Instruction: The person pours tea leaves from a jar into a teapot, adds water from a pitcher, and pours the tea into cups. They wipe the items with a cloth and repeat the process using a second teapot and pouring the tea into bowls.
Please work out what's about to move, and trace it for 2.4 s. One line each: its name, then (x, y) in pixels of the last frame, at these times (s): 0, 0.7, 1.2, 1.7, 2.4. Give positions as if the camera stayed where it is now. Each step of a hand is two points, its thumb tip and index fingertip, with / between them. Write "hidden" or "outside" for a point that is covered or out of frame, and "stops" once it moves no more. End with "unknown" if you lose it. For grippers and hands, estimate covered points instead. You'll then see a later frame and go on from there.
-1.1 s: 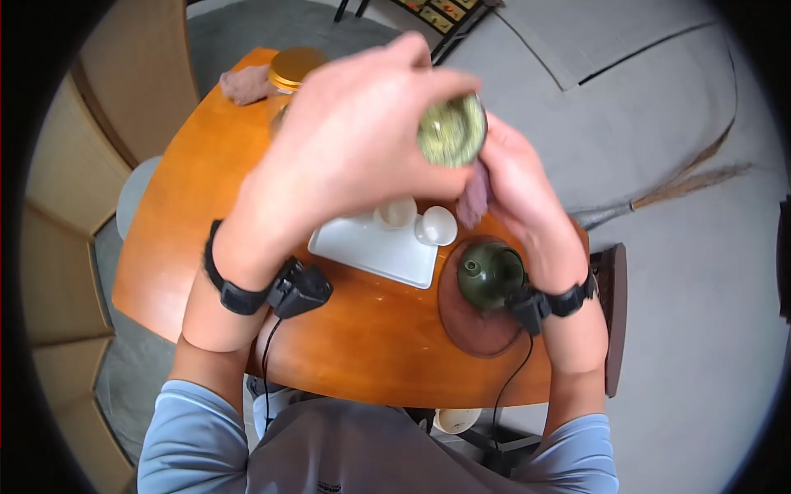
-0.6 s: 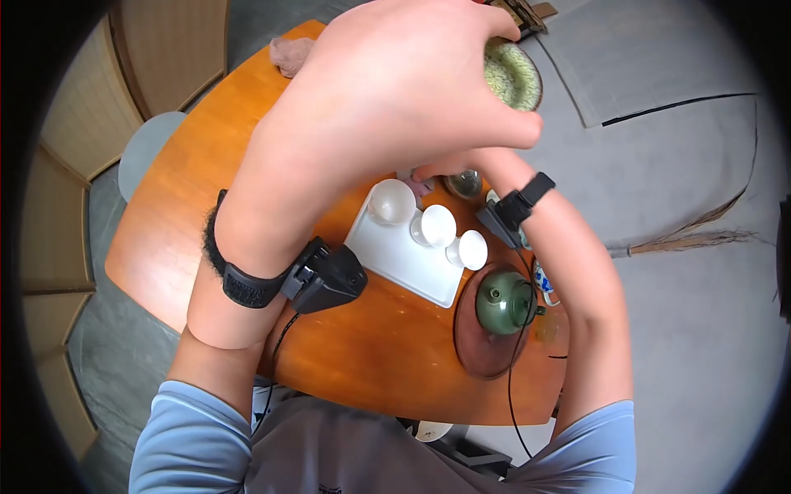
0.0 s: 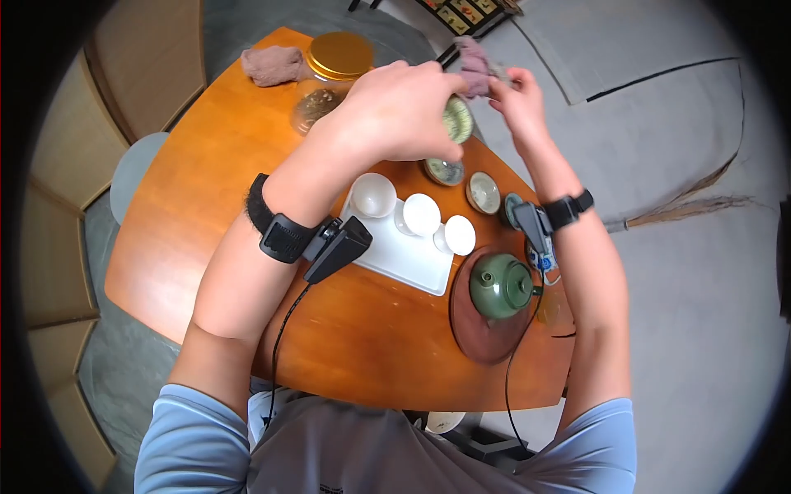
green speckled tea bowl: (452, 120) (400, 142) stops
purple and grey cloth: (476, 67) (655, 276) (582, 351) (426, 338) (538, 373)
left hand: (449, 146)/(458, 92) (389, 167)/(416, 121) (451, 141)/(472, 100) (462, 334)/(471, 298) (429, 396)/(439, 383)
right hand: (488, 78)/(499, 74) (666, 295)/(667, 265) (593, 358)/(603, 337) (386, 377)/(398, 352) (524, 392)/(531, 376)

